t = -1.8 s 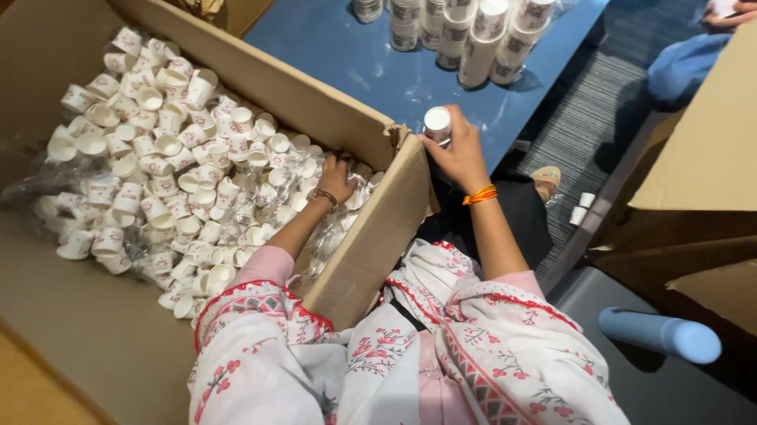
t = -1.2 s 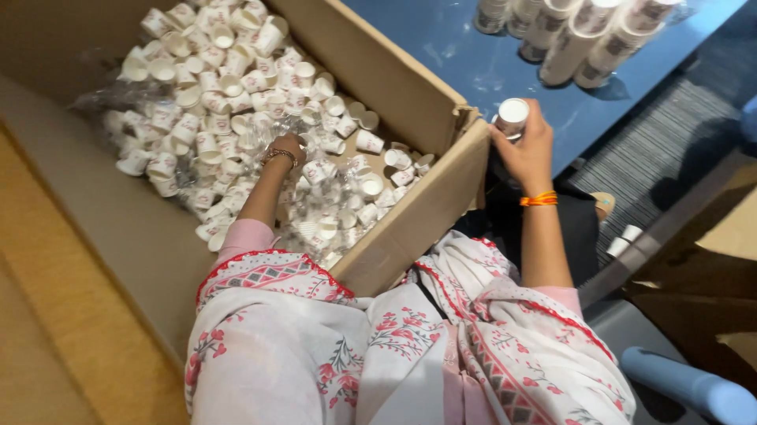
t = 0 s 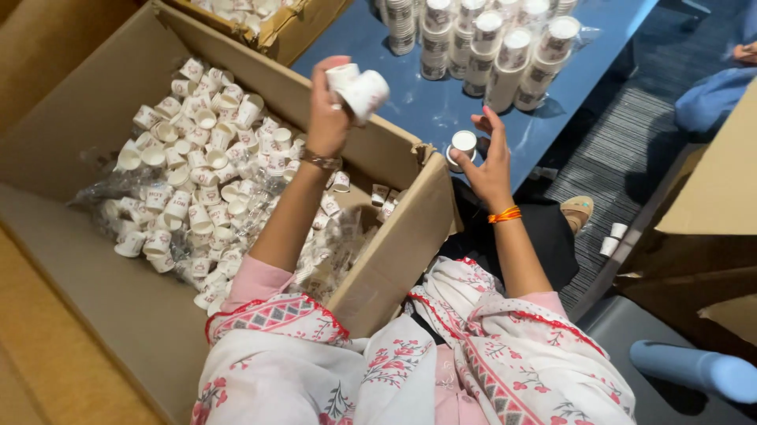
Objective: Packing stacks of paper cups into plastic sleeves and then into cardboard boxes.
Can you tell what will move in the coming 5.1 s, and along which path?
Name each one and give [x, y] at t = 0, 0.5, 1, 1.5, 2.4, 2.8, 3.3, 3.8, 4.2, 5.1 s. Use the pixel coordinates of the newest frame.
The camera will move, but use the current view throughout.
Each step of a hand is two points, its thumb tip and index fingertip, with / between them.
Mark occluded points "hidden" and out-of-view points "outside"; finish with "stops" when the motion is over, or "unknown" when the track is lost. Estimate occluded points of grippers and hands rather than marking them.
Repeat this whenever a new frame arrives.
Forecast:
white printed paper cup: [342, 80] [470, 109] [471, 127] hidden hidden hidden hidden hidden hidden hidden
white printed paper cup: [367, 94] [515, 137] [499, 139] [493, 131] hidden hidden hidden hidden hidden hidden
left hand: [361, 95]/[345, 61] [493, 132]/[478, 82] [479, 147]/[477, 102] [475, 136]/[474, 86] [250, 215]/[245, 195] [306, 231]/[299, 203] [310, 252]/[299, 227] [310, 229]/[291, 203] [354, 271]/[357, 242] [355, 229]/[363, 228]
right hand: [453, 153]/[484, 113] [535, 124]/[523, 110] [498, 138]/[509, 122] [470, 136]/[499, 108] [459, 152]/[477, 130] [456, 147]/[475, 126] [456, 159]/[473, 145] [447, 156]/[464, 138] stops

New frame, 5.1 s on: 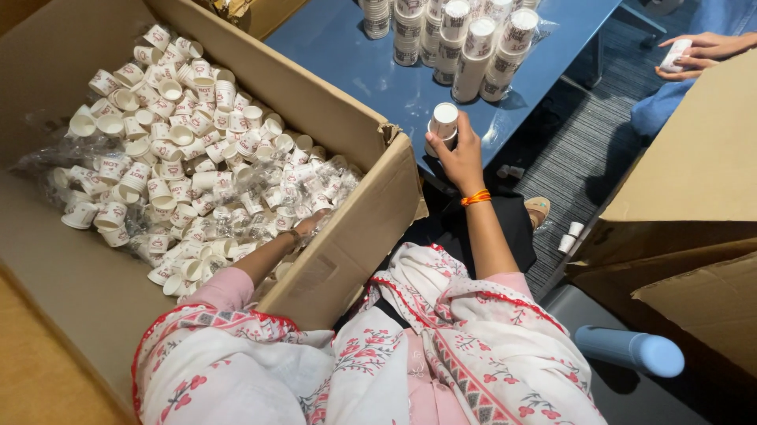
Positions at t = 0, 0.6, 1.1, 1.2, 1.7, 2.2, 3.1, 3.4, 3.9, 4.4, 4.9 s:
handful of white paper cups: hidden hidden hidden hidden [252, 180] [425, 87] [432, 88] [438, 97] [440, 94] [437, 86] [432, 68]
white printed paper cup: hidden hidden hidden hidden hidden [456, 104] [495, 93] [481, 93] [476, 93] [468, 102] [476, 97]
left hand: [329, 209]/[337, 210] [338, 219]/[340, 216] [337, 228]/[338, 225] [337, 229]/[338, 226] [268, 186]/[264, 179] [449, 116]/[446, 93] [453, 82]/[446, 80] [464, 97]/[448, 90] [459, 90]/[449, 87] [459, 85]/[455, 84] [454, 91]/[458, 64]
right hand: [426, 133]/[445, 112] [425, 128]/[443, 109] [428, 129]/[448, 110] [428, 128]/[447, 110] [431, 128]/[452, 109] [432, 133]/[472, 103] [520, 80]/[505, 74] [497, 75]/[481, 79] [484, 71]/[473, 89] [491, 87]/[481, 76] [478, 102]/[480, 73]

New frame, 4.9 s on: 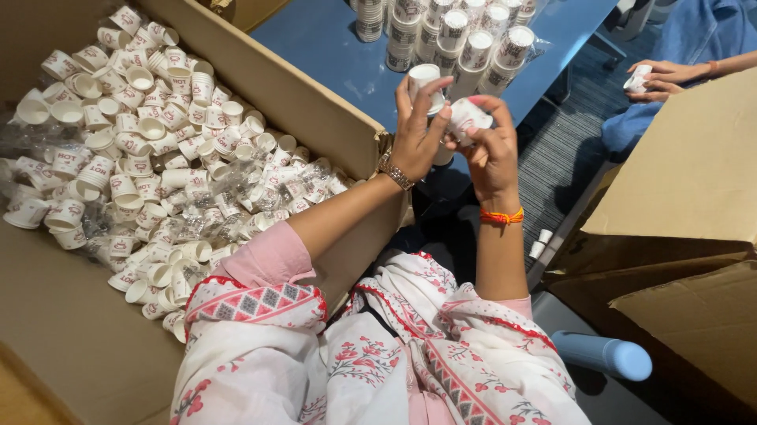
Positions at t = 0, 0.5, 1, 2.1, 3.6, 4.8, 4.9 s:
tall stack of paper cups: [445, 149] [446, 129] [446, 128] [429, 132] [446, 147] [450, 129] [448, 130]
handful of white paper cups: [426, 87] [417, 92] [453, 109] hidden hidden hidden hidden
white printed paper cup: [468, 119] [451, 118] hidden hidden hidden hidden hidden
few nested paper cups: hidden hidden hidden hidden [471, 100] [459, 109] [457, 109]
left hand: [448, 112]/[451, 85] [432, 97]/[399, 62] [453, 122]/[434, 74] [283, 230]/[266, 186] [456, 105]/[463, 85] [336, 160]/[331, 151] [344, 220]/[337, 197]
right hand: [471, 124]/[473, 95] [432, 129]/[451, 107] [427, 132]/[447, 115] [419, 144]/[440, 120] [497, 113]/[513, 79] [424, 151]/[460, 119] [421, 151]/[454, 120]

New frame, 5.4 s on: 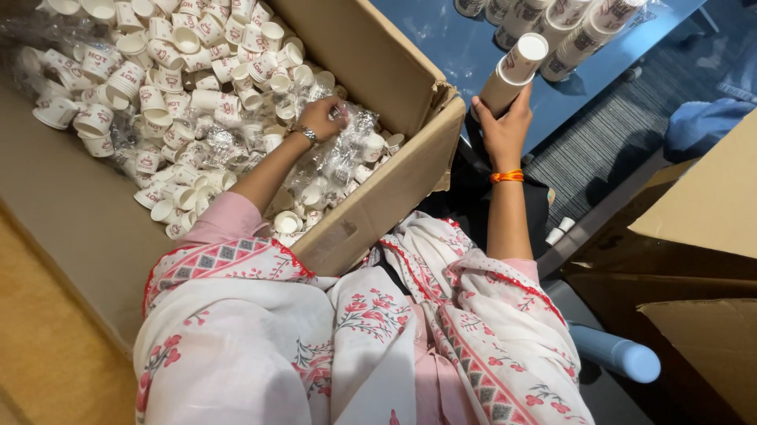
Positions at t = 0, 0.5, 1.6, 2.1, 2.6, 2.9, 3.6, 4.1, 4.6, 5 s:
tall stack of paper cups: [511, 77] [511, 81] [539, 58] [539, 58] [532, 73] [564, 103] [551, 246] [523, 197] [544, 179] [575, 74]
clear plastic sleeve: [341, 144] [355, 81] [480, 157] [508, 16] [528, 56] [563, 103] [530, 239] [509, 191] [528, 185] [574, 71]
few nested paper cups: [525, 57] [524, 61] [536, 35] hidden hidden hidden hidden hidden hidden hidden
group of sleeved cup stacks: [550, 26] [550, 26] [550, 26] [550, 26] [550, 26] [550, 26] [550, 26] [550, 26] [550, 26] [547, 1]
left hand: [345, 121]/[341, 113] [352, 32]/[354, 41] [520, 118]/[538, 101] [506, 26]/[500, 18] [478, 78]/[476, 73] [516, 84]/[502, 85] [574, 193]/[556, 188] [567, 123]/[545, 117] [577, 117]/[547, 128] [551, 68]/outside
right hand: [475, 97]/[519, 66] [479, 100]/[521, 77] [564, 121]/[554, 126] [567, 48]/[571, 46] [524, 104]/[531, 95] [518, 131]/[520, 125] [591, 197]/[604, 204] [533, 173]/[553, 165] [528, 166]/[574, 142] [529, 100]/[571, 93]

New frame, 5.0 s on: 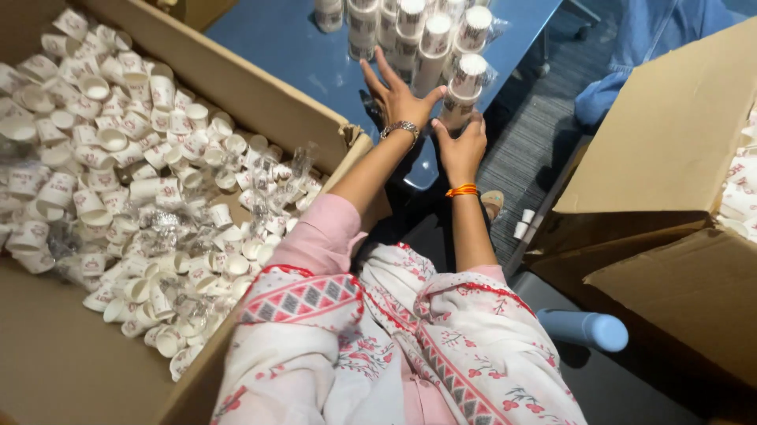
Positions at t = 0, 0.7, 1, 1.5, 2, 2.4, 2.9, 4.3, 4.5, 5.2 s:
tall stack of paper cups: [462, 94] [468, 32] [469, 27] [476, 12] hidden hidden hidden hidden hidden hidden
clear plastic sleeve: [465, 90] [470, 30] [471, 26] [478, 9] hidden hidden hidden hidden hidden hidden
group of sleeved cup stacks: [414, 41] outside outside [416, 19] stops
short stack of paper cups: hidden hidden hidden hidden hidden hidden hidden [214, 101] [344, 101] [424, 74]
left hand: [444, 91]/[376, 41] [446, 58]/[379, 19] [443, 50]/[378, 12] [441, 72]/[375, 33] [311, 101]/[292, 66] [258, 175]/[227, 147] [245, 149]/[243, 152] [236, 116]/[211, 97] [362, 124]/[353, 74] [437, 93]/[419, 47]
right hand: [435, 122]/[470, 108] [442, 62]/[483, 48] [440, 54]/[484, 46] [441, 72]/[477, 58] [350, 116]/[341, 100] [292, 163]/[301, 169] [299, 158]/[307, 167] [291, 151]/[297, 129] [346, 118]/[367, 66] [398, 109]/[421, 83]

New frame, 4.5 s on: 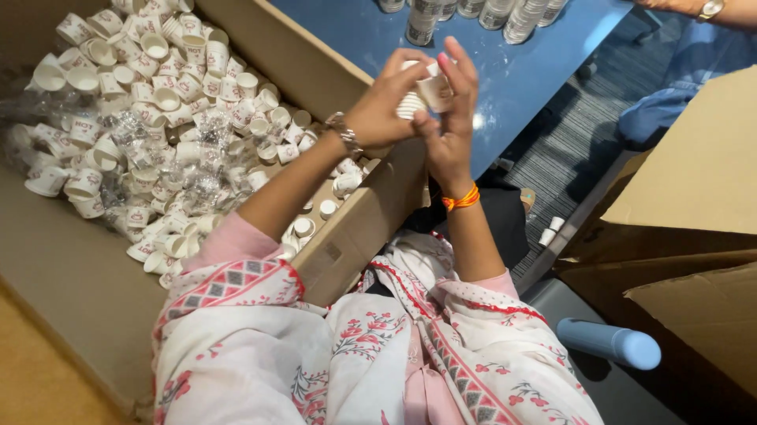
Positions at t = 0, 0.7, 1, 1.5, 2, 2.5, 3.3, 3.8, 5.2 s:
short stack of paper cups: [423, 94] [498, 73] [489, 92] [468, 104] [465, 103] [468, 103] [470, 105] stops
white printed paper cup: hidden hidden hidden hidden hidden hidden [494, 54] [508, 73] [483, 83]
left hand: [428, 120]/[426, 67] [503, 94]/[492, 44] [476, 114]/[470, 79] [341, 59]/[327, 41] [330, 201]/[327, 175] [334, 209]/[335, 195] [484, 79]/[478, 65] [478, 62]/[461, 36] [463, 77]/[467, 31]
right hand: [421, 113]/[451, 59] [460, 108]/[489, 83] [457, 109]/[499, 80] [446, 122]/[474, 104] [444, 119]/[473, 105] [445, 120]/[472, 103] [501, 97]/[512, 67] [486, 85]/[517, 59] [466, 95]/[490, 71]

